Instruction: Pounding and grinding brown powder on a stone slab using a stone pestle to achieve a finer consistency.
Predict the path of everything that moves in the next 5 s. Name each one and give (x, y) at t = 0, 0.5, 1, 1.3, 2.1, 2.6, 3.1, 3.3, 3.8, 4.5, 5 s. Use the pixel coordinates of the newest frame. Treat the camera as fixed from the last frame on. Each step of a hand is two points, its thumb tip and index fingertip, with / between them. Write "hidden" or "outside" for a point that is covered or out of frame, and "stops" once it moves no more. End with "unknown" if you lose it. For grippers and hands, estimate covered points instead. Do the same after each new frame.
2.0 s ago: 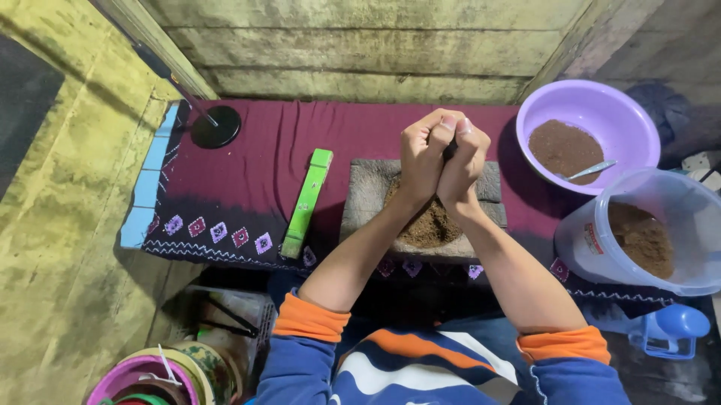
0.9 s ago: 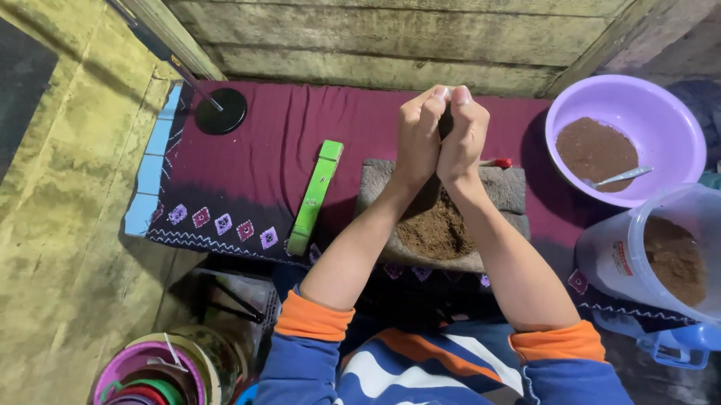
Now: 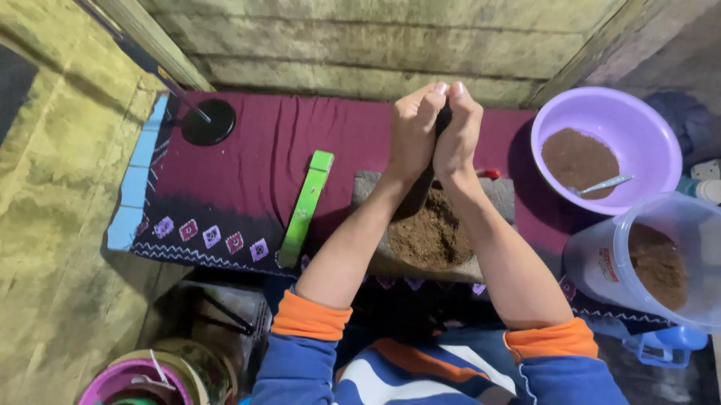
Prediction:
dark stone pestle: (437, 141) (457, 164) (421, 160) (440, 175) (426, 163) (426, 166) (421, 180) (433, 182) (432, 176) (441, 185) (439, 190)
left hand: (441, 91)/(452, 112) (461, 128)/(475, 132) (426, 92)/(434, 119) (442, 144)/(457, 138) (427, 125)/(444, 122) (444, 99)/(462, 91) (432, 172)/(430, 144) (449, 171)/(455, 145) (448, 133)/(460, 121) (457, 152)/(472, 138) (447, 168)/(460, 142)
right hand: (458, 85)/(428, 108) (482, 121)/(451, 144) (455, 80)/(429, 104) (468, 129)/(443, 152) (441, 114)/(424, 140) (468, 89)/(456, 114) (436, 157)/(411, 188) (456, 151)/(422, 179) (467, 122)/(432, 154) (478, 130)/(448, 150) (461, 146)/(433, 175)

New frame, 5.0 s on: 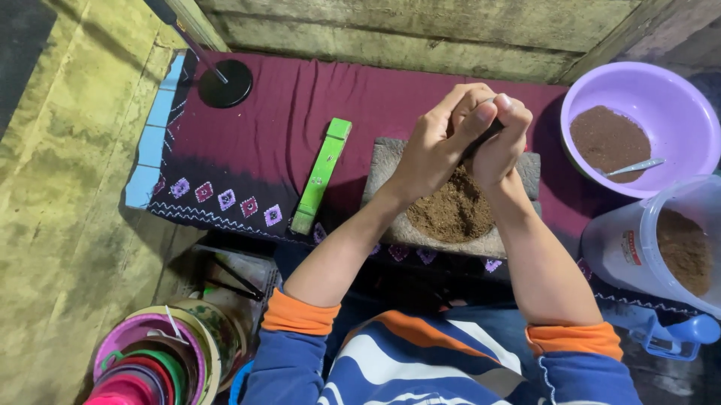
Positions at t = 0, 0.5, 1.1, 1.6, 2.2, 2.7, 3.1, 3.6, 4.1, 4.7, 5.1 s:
dark stone pestle: (473, 146) (471, 152) (472, 154) (473, 165) (495, 178) (504, 186) (505, 181) (494, 169) (515, 182) (527, 122) (525, 124)
left hand: (489, 115)/(499, 97) (492, 113)/(499, 106) (488, 120)/(499, 114) (448, 121)/(467, 105) (444, 246)/(428, 205) (445, 180)/(439, 182) (473, 211)/(453, 235) (479, 213)/(472, 167) (565, 141)/(574, 117) (626, 53)/(622, 63) (603, 67)/(597, 74)
right hand: (502, 99)/(465, 133) (502, 102)/(464, 139) (503, 107)/(467, 135) (537, 116)/(479, 139) (571, 135)/(527, 149) (586, 138)/(525, 156) (570, 123)/(514, 150) (547, 106)/(492, 135) (554, 125)/(509, 151) (567, 53)/(544, 81) (562, 73)/(534, 111)

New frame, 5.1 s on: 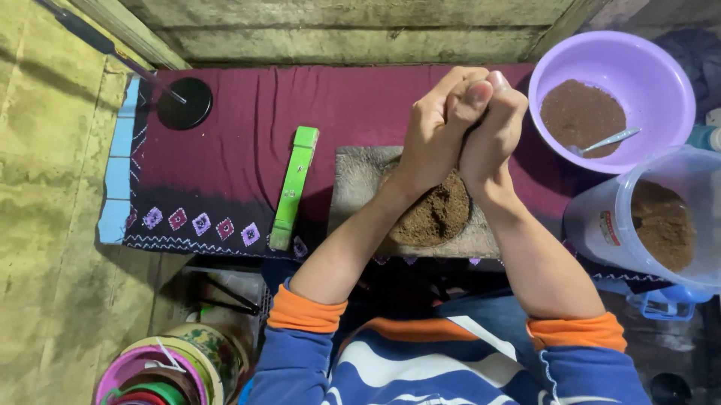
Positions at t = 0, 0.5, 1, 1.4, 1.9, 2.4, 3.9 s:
dark stone pestle: (460, 141) (464, 118) (438, 112) (451, 159) (436, 105) (447, 142) (442, 139)
left hand: (513, 88)/(524, 82) (496, 38)/(512, 34) (441, 61)/(461, 64) (474, 118)/(480, 108) (447, 45)/(462, 53) (457, 100)/(459, 67) (446, 97)/(460, 102)
right hand: (493, 79)/(473, 120) (516, 24)/(488, 55) (465, 54)/(442, 88) (480, 96)/(435, 136) (459, 36)/(426, 80) (456, 45)/(433, 84) (463, 89)/(429, 123)

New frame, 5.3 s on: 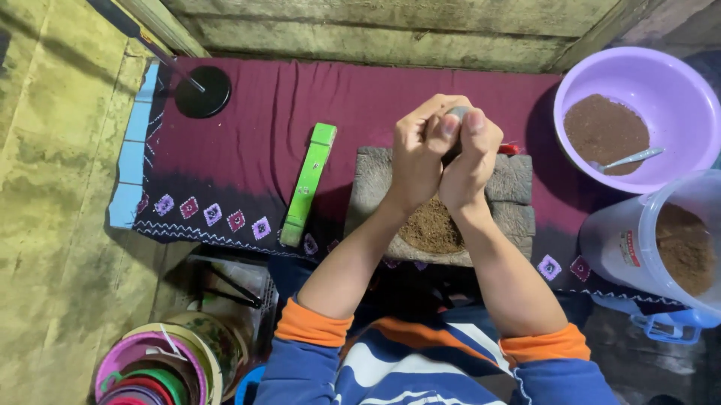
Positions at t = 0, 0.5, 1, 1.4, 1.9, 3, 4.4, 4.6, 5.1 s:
dark stone pestle: (449, 152) (497, 205) (474, 164) (506, 194) (564, 139) (541, 185) (535, 211) (602, 181) (506, 148)
left hand: (457, 117)/(476, 113) (542, 183)/(542, 159) (481, 130)/(492, 123) (527, 165)/(534, 154) (605, 89)/(606, 90) (582, 156)/(586, 144) (574, 186)/(579, 172) (686, 159)/(675, 138) (530, 105)/(541, 117)
right hand: (472, 110)/(435, 132) (538, 149)/(482, 167) (509, 121)/(456, 146) (542, 145)/(479, 168) (604, 86)/(531, 114) (572, 138)/(514, 159) (572, 146)/(508, 177) (641, 115)/(564, 149) (529, 112)/(484, 138)

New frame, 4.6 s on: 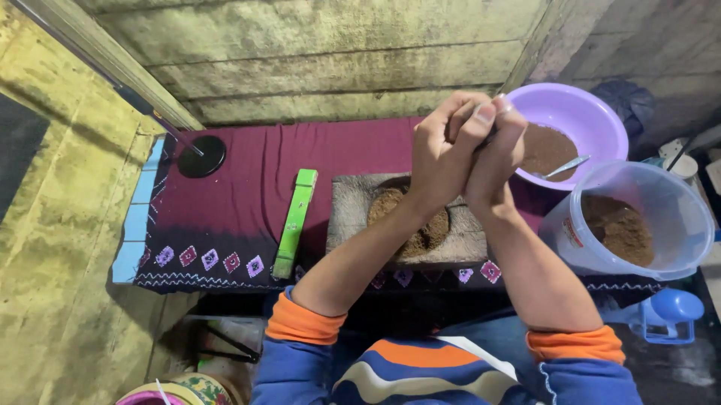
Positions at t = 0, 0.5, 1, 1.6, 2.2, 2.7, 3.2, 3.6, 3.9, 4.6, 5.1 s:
dark stone pestle: (479, 146) (428, 146) (440, 175) (513, 171) (433, 169) (460, 150) (454, 162) (449, 163) (449, 183) (448, 179) (443, 181)
left hand: (490, 108)/(495, 104) (427, 108)/(442, 118) (438, 155)/(449, 146) (516, 147)/(521, 130) (428, 140)/(447, 142) (456, 109)/(480, 113) (447, 122)/(467, 133) (442, 125)/(464, 137) (450, 137)/(472, 146) (445, 141)/(463, 150) (442, 142)/(461, 154)
right hand: (499, 105)/(463, 137) (442, 122)/(417, 145) (450, 153)/(417, 172) (520, 168)/(484, 188) (450, 151)/(427, 172) (475, 128)/(451, 154) (460, 135)/(444, 160) (461, 143)/(445, 169) (459, 153)/(438, 176) (462, 153)/(441, 179) (458, 159)/(437, 180)

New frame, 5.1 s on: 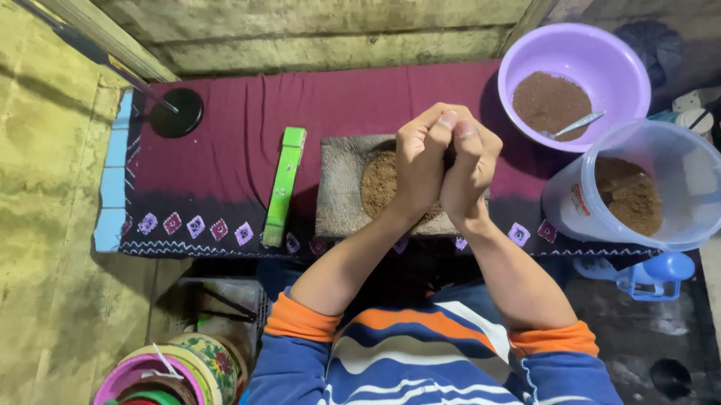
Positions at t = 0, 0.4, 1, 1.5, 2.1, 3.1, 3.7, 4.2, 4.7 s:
dark stone pestle: (449, 158) (485, 164) (440, 169) (480, 162) (440, 158) (435, 166) (473, 156) (422, 150) (434, 157)
left hand: (451, 111)/(473, 126) (489, 119)/(507, 124) (435, 127)/(461, 136) (478, 114)/(496, 118) (429, 120)/(458, 126) (425, 133)/(445, 137) (464, 114)/(485, 111) (416, 111)/(439, 119) (428, 145)/(420, 114)
right hand: (468, 131)/(441, 154) (508, 126)/(473, 155) (476, 131)/(446, 155) (500, 123)/(466, 147) (465, 130)/(436, 151) (463, 147)/(432, 165) (472, 129)/(440, 147) (400, 148)/(386, 168) (441, 159)/(421, 175)

